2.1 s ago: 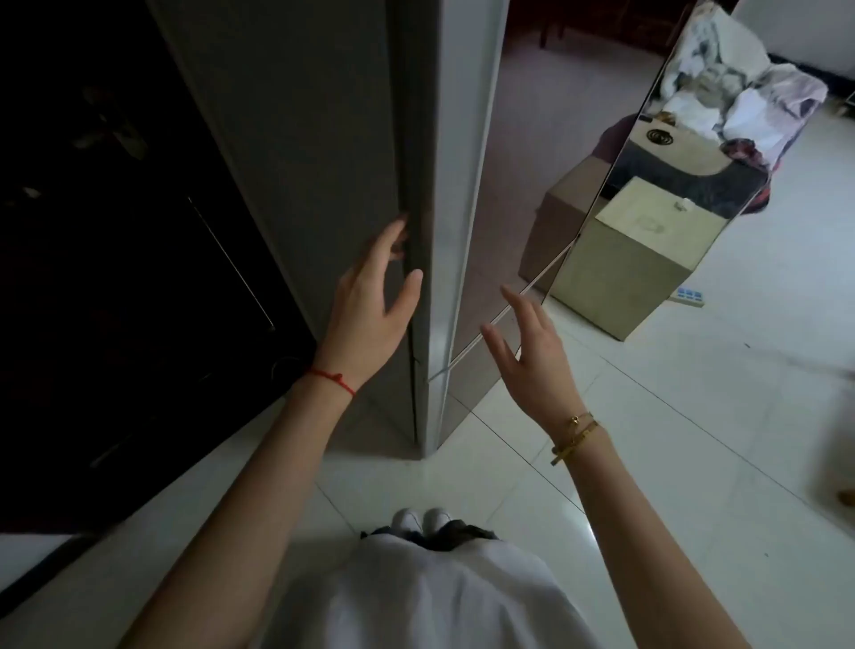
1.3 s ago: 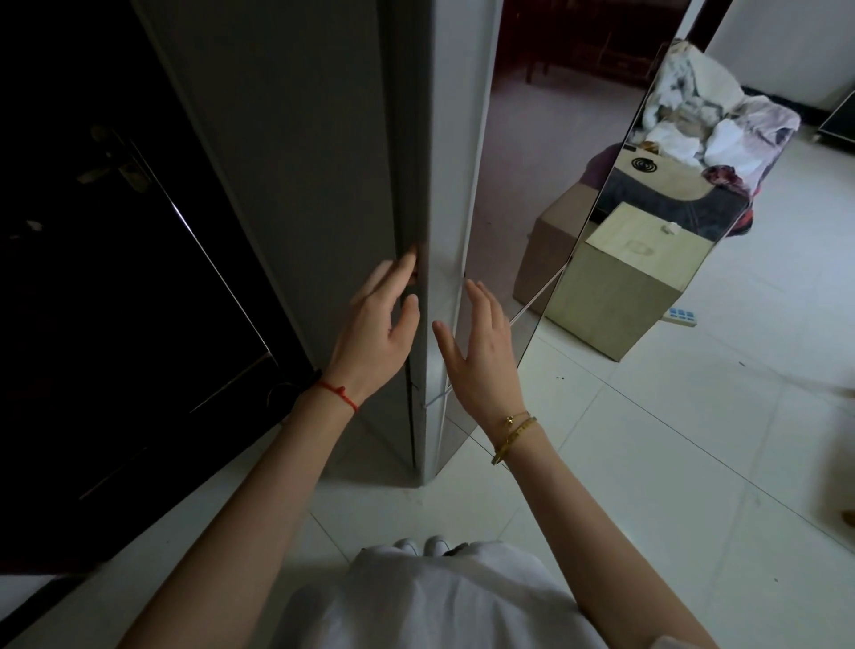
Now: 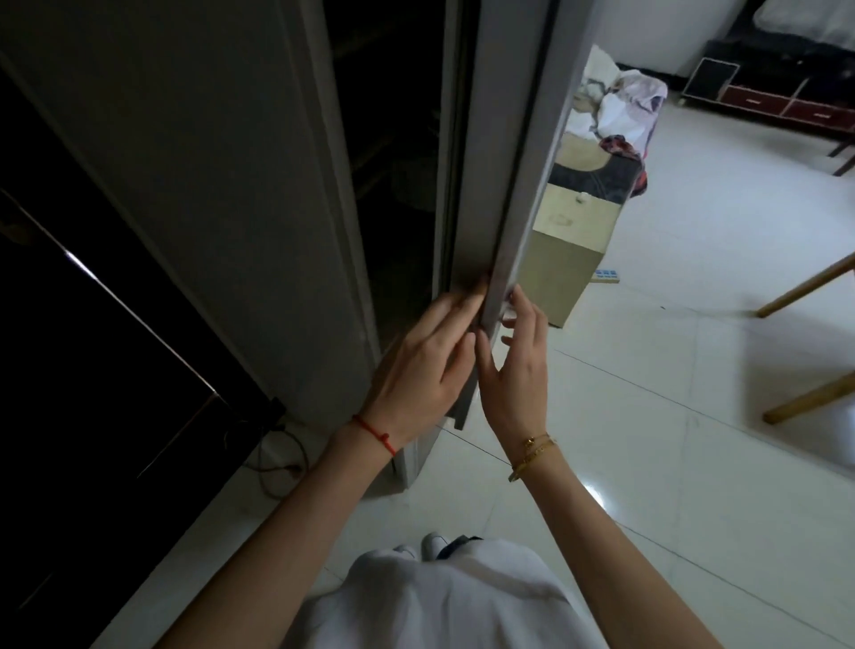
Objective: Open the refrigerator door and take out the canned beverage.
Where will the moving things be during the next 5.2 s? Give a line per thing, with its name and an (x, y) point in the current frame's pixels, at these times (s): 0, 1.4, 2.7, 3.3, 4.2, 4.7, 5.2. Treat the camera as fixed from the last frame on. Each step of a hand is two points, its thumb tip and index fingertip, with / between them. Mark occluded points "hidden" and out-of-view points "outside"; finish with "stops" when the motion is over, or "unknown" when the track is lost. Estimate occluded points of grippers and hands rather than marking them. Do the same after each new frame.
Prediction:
maroon upper refrigerator door: (501, 187) (794, 158) (758, 79) (771, 57) outside outside outside
blue Pepsi can: hidden (531, 108) (531, 108) (531, 108) (518, 101) (520, 76) (535, 145)
left hand: (473, 327)/(482, 276) (714, 261)/(744, 190) (824, 166)/outside (835, 121)/(852, 69) (808, 31)/(770, 13) outside outside
right hand: (480, 328)/(514, 288) (798, 290)/(834, 244) (837, 168)/outside (823, 114)/(826, 80) (817, 66)/(794, 63) (826, 64)/(788, 73) (842, 79)/(812, 81)

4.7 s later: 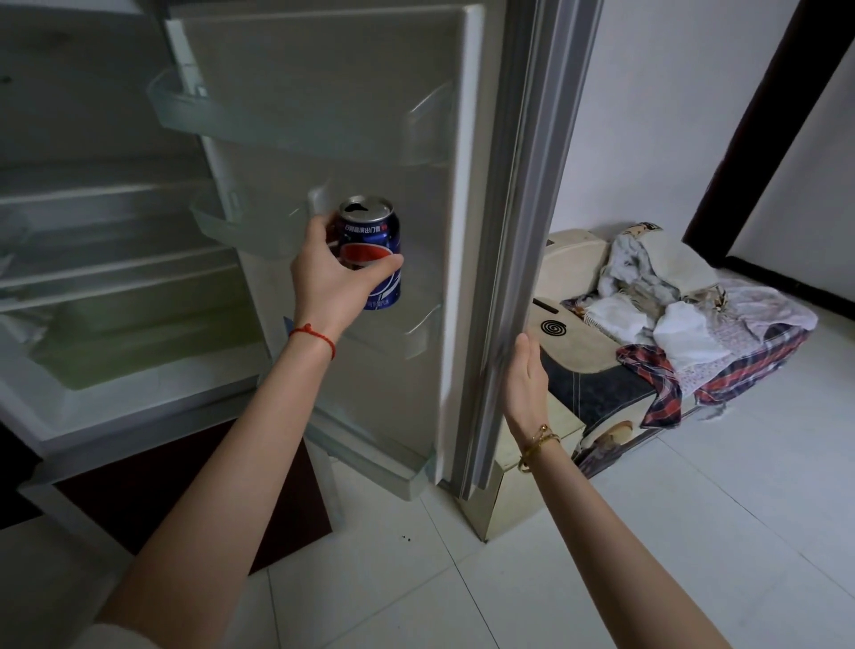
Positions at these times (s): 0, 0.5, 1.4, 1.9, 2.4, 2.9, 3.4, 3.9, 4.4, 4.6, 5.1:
maroon upper refrigerator door: (374, 234) (371, 263) (39, 470) outside outside outside outside outside stops
blue Pepsi can: (367, 253) (323, 314) (139, 492) (9, 565) outside outside outside (13, 446) (118, 437) (162, 452) (252, 535)
left hand: (398, 257)/(348, 215) (352, 346)/(304, 288) outside outside outside outside outside outside outside outside outside
right hand: (524, 336)/(517, 331) (503, 361)/(496, 349) (240, 524)/(269, 466) outside/(2, 471) outside outside outside outside outside outside outside

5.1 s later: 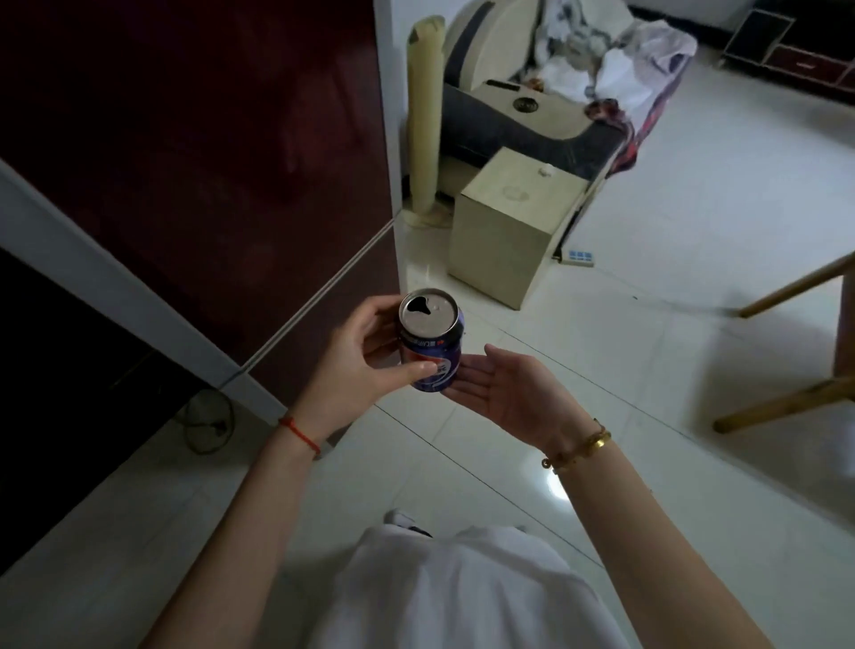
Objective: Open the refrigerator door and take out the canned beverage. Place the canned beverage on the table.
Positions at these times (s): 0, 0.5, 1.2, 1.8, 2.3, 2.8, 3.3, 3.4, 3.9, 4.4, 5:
blue Pepsi can: (432, 340) (713, 438) outside outside outside outside outside outside outside outside outside
left hand: (428, 374)/(412, 309) (726, 481)/(722, 404) outside outside outside outside outside outside outside outside outside
right hand: (479, 353)/(441, 367) (746, 466)/(689, 460) outside outside outside outside outside outside outside outside outside

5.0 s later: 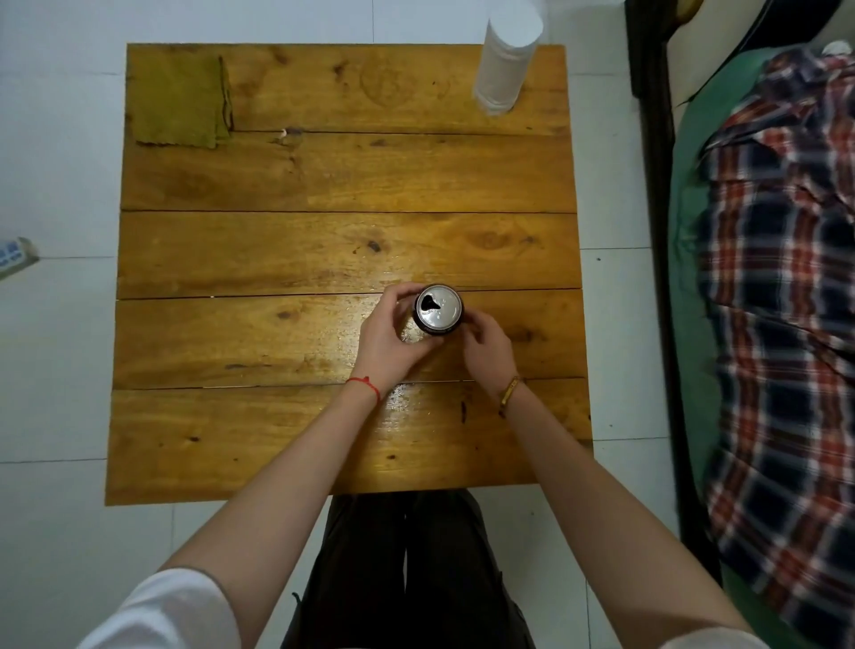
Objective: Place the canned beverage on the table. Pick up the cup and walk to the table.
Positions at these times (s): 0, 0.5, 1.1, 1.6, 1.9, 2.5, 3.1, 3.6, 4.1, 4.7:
left hand: (444, 346)/(423, 294) (387, 367)/(369, 304) (202, 596)/(178, 488) outside outside unknown
right hand: (464, 330)/(459, 312) (493, 326)/(495, 290) (432, 466)/(429, 374) outside outside outside outside outside outside outside

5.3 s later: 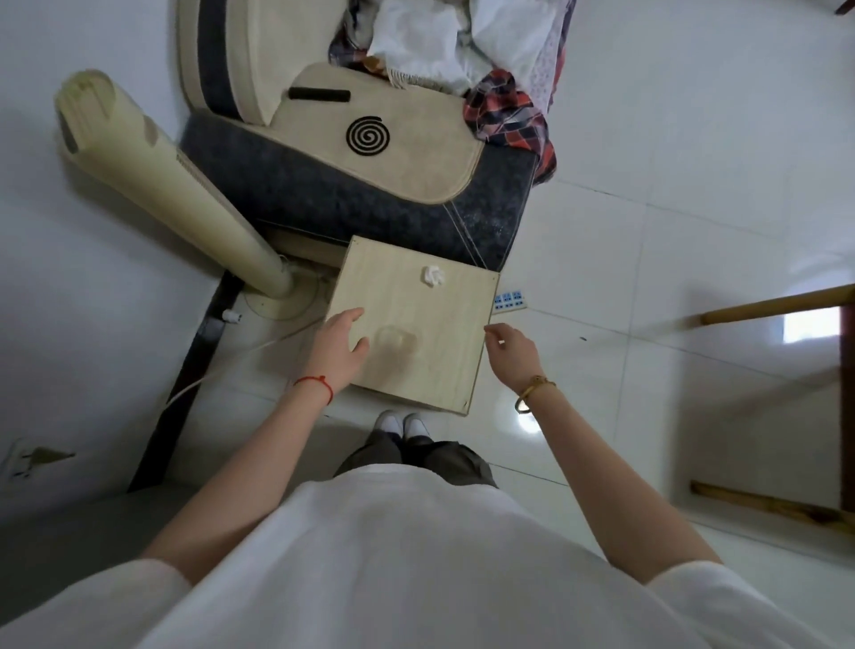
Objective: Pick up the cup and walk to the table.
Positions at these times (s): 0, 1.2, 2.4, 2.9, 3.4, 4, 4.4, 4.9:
clear plastic cup: (393, 343) (404, 339) (510, 388) (761, 634) outside outside outside outside
left hand: (365, 338)/(361, 309) (407, 352)/(399, 322) (508, 431)/(520, 370) outside/(800, 636) outside outside outside outside
right hand: (491, 336)/(486, 332) (421, 339)/(417, 341) (526, 419)/(508, 410) outside/(729, 643) outside outside outside outside

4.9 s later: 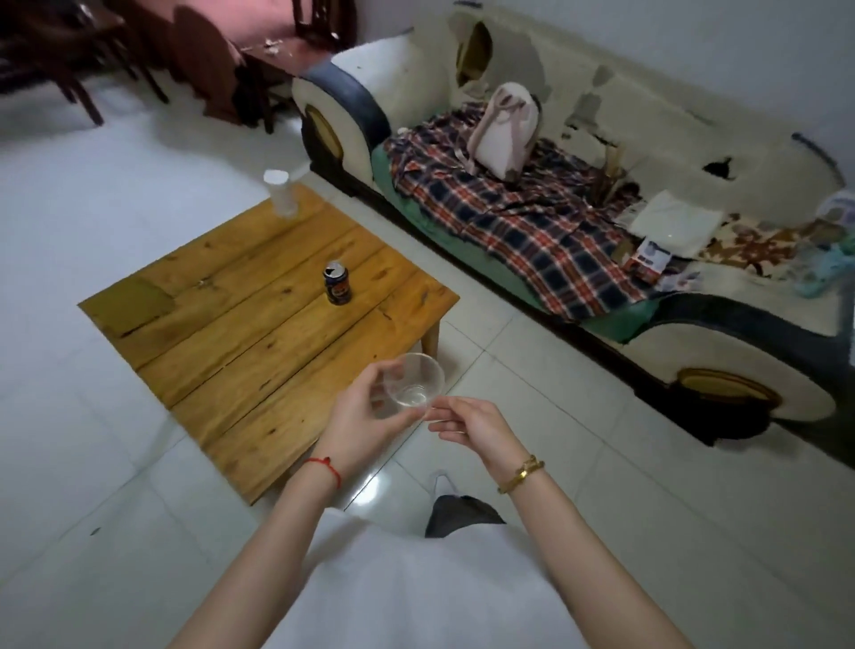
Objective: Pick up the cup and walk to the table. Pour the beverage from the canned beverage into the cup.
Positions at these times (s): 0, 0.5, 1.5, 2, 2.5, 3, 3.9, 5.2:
blue Pepsi can: (337, 282) (337, 282) (337, 282) (338, 280) (321, 223) (291, 109) (230, 13) (214, 6)
clear plastic cup: (413, 383) (393, 302) (281, 287) (296, 302) (269, 248) (241, 147) (210, 111) (206, 113)
left hand: (429, 410)/(409, 365) (418, 315)/(377, 289) (305, 291)/(268, 283) (313, 305)/(282, 301) (291, 252)/(253, 245) (271, 156)/(226, 140) (236, 116)/(182, 93) (235, 114)/(178, 102)
right hand: (450, 401)/(428, 404) (421, 313)/(408, 325) (347, 268)/(356, 258) (328, 288)/(338, 271) (317, 233)/(316, 211) (283, 113)/(265, 86) (249, 46)/outside (234, 34)/outside

